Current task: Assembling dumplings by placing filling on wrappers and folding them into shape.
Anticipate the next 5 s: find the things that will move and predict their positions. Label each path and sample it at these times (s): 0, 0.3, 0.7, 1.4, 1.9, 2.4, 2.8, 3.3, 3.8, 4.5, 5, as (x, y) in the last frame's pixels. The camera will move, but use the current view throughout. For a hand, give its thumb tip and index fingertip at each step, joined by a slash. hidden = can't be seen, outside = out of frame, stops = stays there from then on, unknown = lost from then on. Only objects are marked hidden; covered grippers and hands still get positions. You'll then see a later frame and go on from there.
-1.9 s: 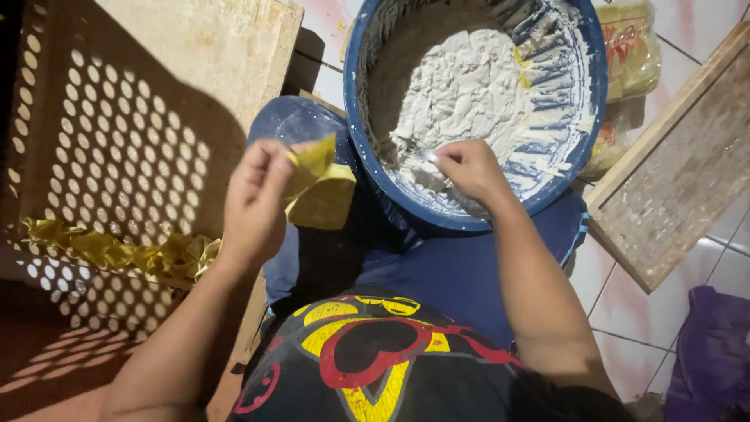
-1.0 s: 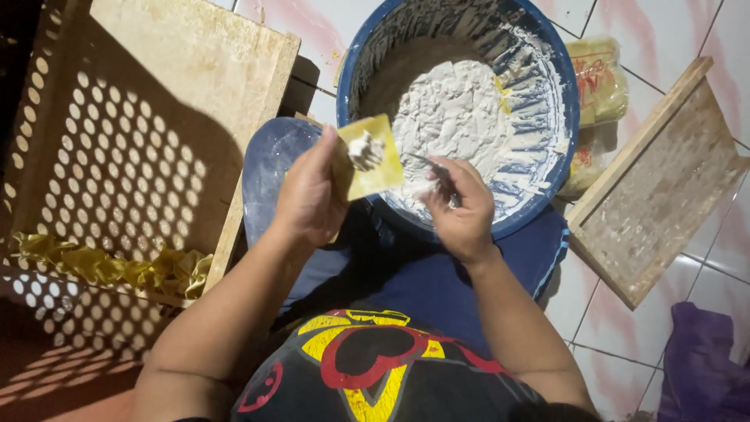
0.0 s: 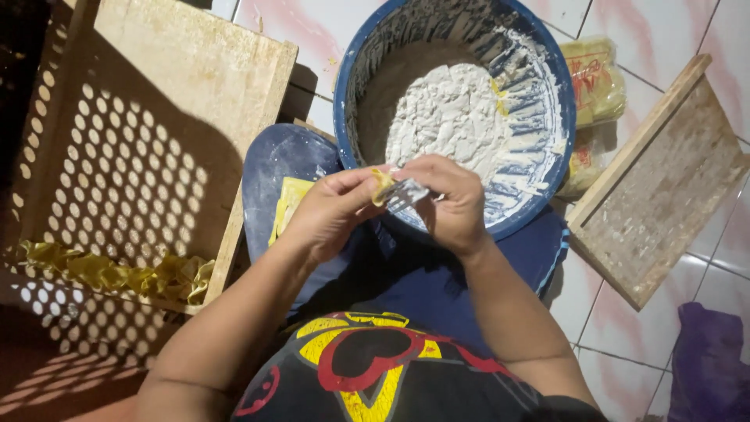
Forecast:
metal fork: (407, 193) (388, 199) (448, 163) (394, 183) (414, 156) (423, 150) (423, 175) (409, 183) (395, 183) (377, 176) (371, 198)
yellow dumpling wrapper: (382, 185) (382, 179) (401, 185) (386, 189) (121, 229) hidden hidden hidden hidden hidden hidden
yellow dumpling wrapper: hidden hidden hidden hidden (309, 204) (309, 204) (309, 204) (309, 204) (289, 179) (346, 166) (366, 179)
left hand: (378, 181)/(386, 168) (384, 185)/(387, 169) (395, 186)/(393, 168) (383, 197)/(386, 176) (127, 231)/(119, 224) (174, 266)/(162, 278) (310, 231)/(311, 226) (325, 233)/(325, 230) (245, 167)/(258, 172) (305, 155)/(324, 155) (349, 147)/(378, 165)
right hand: (389, 181)/(390, 178) (382, 183)/(381, 176) (417, 176)/(415, 172) (385, 182)/(387, 182) (403, 168)/(398, 173) (427, 170)/(423, 162) (445, 184)/(443, 183) (425, 187)/(424, 189) (407, 196)/(404, 199) (408, 191)/(404, 182) (372, 186)/(372, 182)

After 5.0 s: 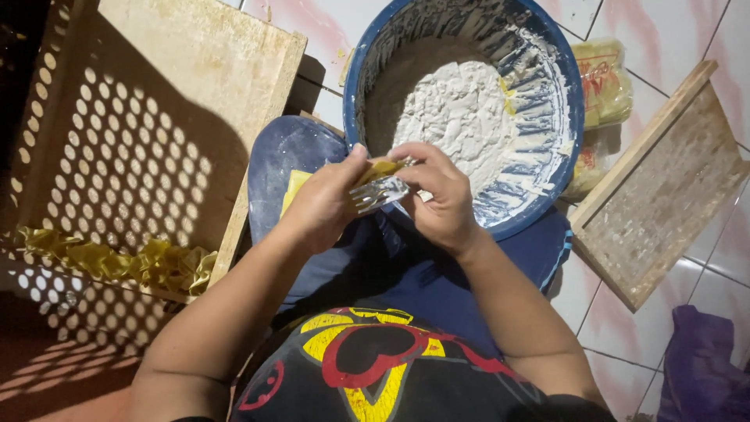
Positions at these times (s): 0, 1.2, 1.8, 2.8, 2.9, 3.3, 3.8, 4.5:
metal fork: (384, 191) (425, 165) (395, 175) (410, 167) (411, 168) (430, 161) (412, 171) (407, 162)
yellow dumpling wrapper: (377, 172) (393, 185) (403, 174) (124, 228) (137, 233) hidden hidden hidden
yellow dumpling wrapper: hidden hidden (312, 196) (312, 196) (312, 196) (312, 196) (317, 197) (293, 166)
left hand: (364, 139)/(391, 159) (379, 174)/(384, 165) (388, 192)/(404, 181) (112, 221)/(110, 220) (142, 228)/(135, 230) (161, 226)/(149, 215) (331, 228)/(332, 227) (267, 156)/(274, 153)
right hand: (386, 180)/(386, 175) (416, 173)/(411, 174) (392, 184)/(400, 171) (409, 185)/(402, 179) (410, 184)/(405, 178) (450, 176)/(448, 166) (432, 171)/(427, 174) (421, 179)/(416, 173)

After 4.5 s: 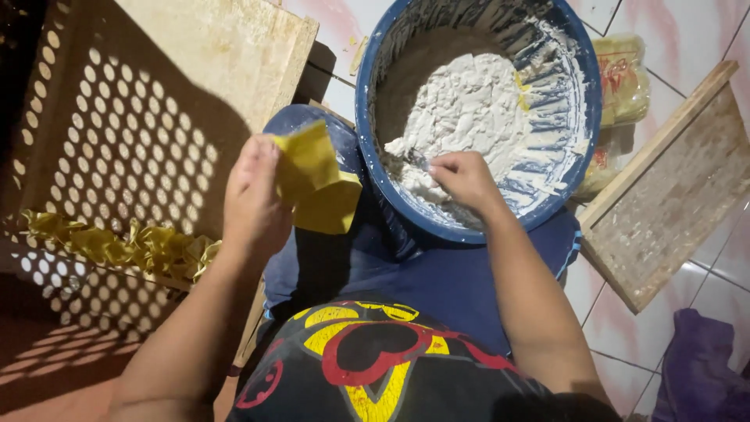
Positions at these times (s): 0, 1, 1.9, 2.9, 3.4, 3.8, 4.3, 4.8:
metal fork: (418, 158) (400, 180) (414, 194) (421, 180) (433, 148) (430, 146) (446, 184) (430, 184)
yellow dumpling wrapper: (305, 161) (379, 174) (396, 174) (409, 175) (206, 172) (119, 214) hidden hidden
left hand: (279, 149)/(286, 146) (362, 128)/(393, 150) (400, 176)/(400, 162) (405, 196)/(415, 164) (201, 186)/(196, 162) (116, 204)/(105, 210) (224, 179)/(228, 180) (343, 218)/(343, 219)
right hand: (432, 176)/(427, 170) (399, 171)/(404, 167) (397, 185)/(399, 171) (408, 171)/(407, 170) (420, 165)/(416, 157) (422, 161)/(417, 170) (469, 190)/(470, 190) (445, 187)/(441, 190)

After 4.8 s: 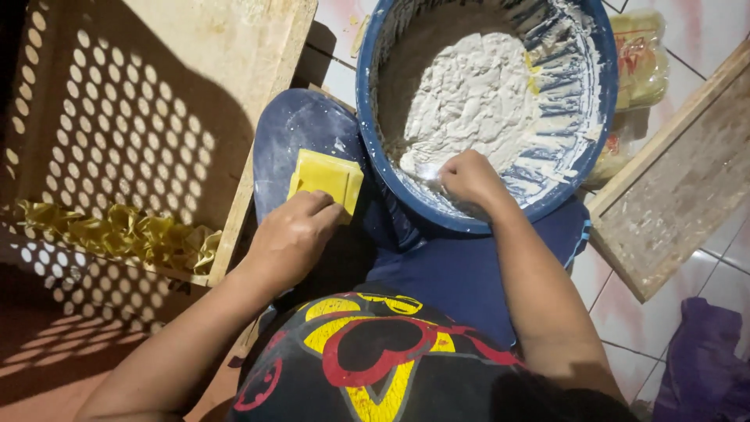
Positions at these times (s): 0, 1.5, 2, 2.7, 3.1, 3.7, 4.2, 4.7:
metal fork: (431, 176) (432, 158) (411, 163) (384, 158) (385, 157) (434, 159) (421, 159) (413, 173)
yellow dumpling wrapper: (327, 182) (403, 165) (337, 181) (283, 143) (361, 148) (336, 113) (336, 123) (338, 125)
yellow dumpling wrapper: hidden hidden (380, 196) (378, 200) (316, 185) stops
left hand: (340, 215)/(340, 216) (405, 189)/(399, 174) (315, 164)/(320, 167) (265, 135)/(271, 124) (332, 135)/(354, 130) (302, 90)/(321, 107) (309, 105)/(326, 112) (312, 104)/(329, 113)
right hand: (447, 179)/(443, 182) (403, 170)/(412, 173) (383, 176)/(388, 174) (370, 181)/(379, 171) (404, 174)/(402, 150) (459, 166)/(453, 169) (441, 162)/(437, 168) (434, 185)/(430, 193)

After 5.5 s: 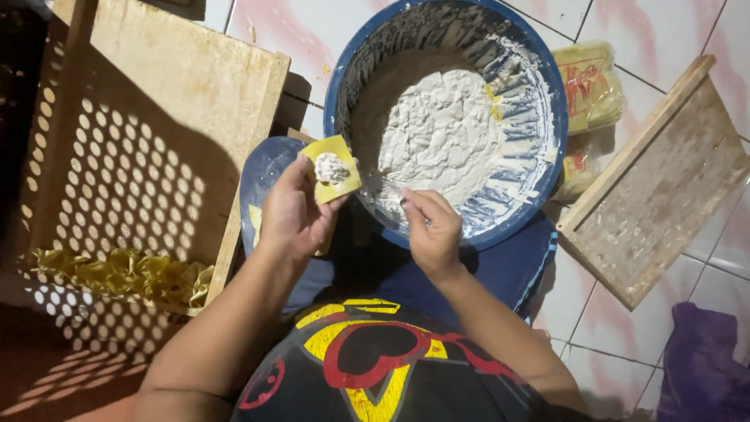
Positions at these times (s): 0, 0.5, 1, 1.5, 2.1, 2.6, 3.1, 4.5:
metal fork: (393, 190) (368, 205) (399, 191) (380, 218) (423, 172) (400, 192) (360, 206) (413, 185)
yellow dumpling wrapper: (330, 169) (368, 183) (362, 188) (363, 196) (371, 192) (378, 196) (358, 197) hidden
left hand: (303, 158)/(323, 157) (352, 171)/(370, 187) (348, 189)/(365, 171) (367, 204)/(368, 185) (361, 192)/(363, 177) (371, 207)/(374, 182) (357, 218)/(358, 176) (203, 209)/(205, 203)
right hand: (401, 202)/(398, 188) (366, 197)/(371, 190) (378, 182)/(381, 183) (364, 204)/(365, 198) (389, 193)/(393, 184) (367, 208)/(384, 198) (360, 201)/(361, 195) (435, 196)/(430, 190)

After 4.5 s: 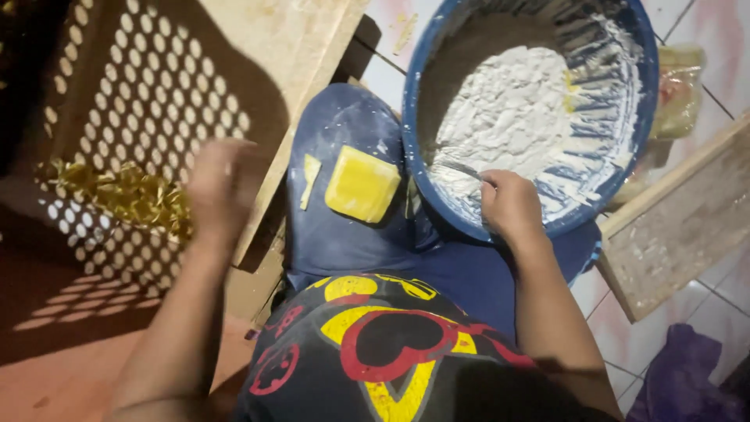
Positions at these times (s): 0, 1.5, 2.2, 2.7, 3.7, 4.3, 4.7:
metal fork: (465, 170) (464, 197) (450, 168) (451, 163) (451, 182) stops
yellow dumpling wrapper: (362, 184) (396, 186) (406, 147) (421, 137) (384, 134) stops
left hand: (246, 159)/(250, 152) (356, 143)/(379, 158) (377, 132)/(386, 136) (382, 123)/(400, 126) (344, 116)/(358, 121) (345, 121)/(360, 127) (343, 118)/(361, 127)
right hand: (487, 186)/(482, 178) (480, 204)/(475, 208) (467, 195)/(464, 187) (474, 189)/(473, 178) (465, 191)/(456, 188) (477, 185)/(465, 181) (470, 190)/(461, 184)

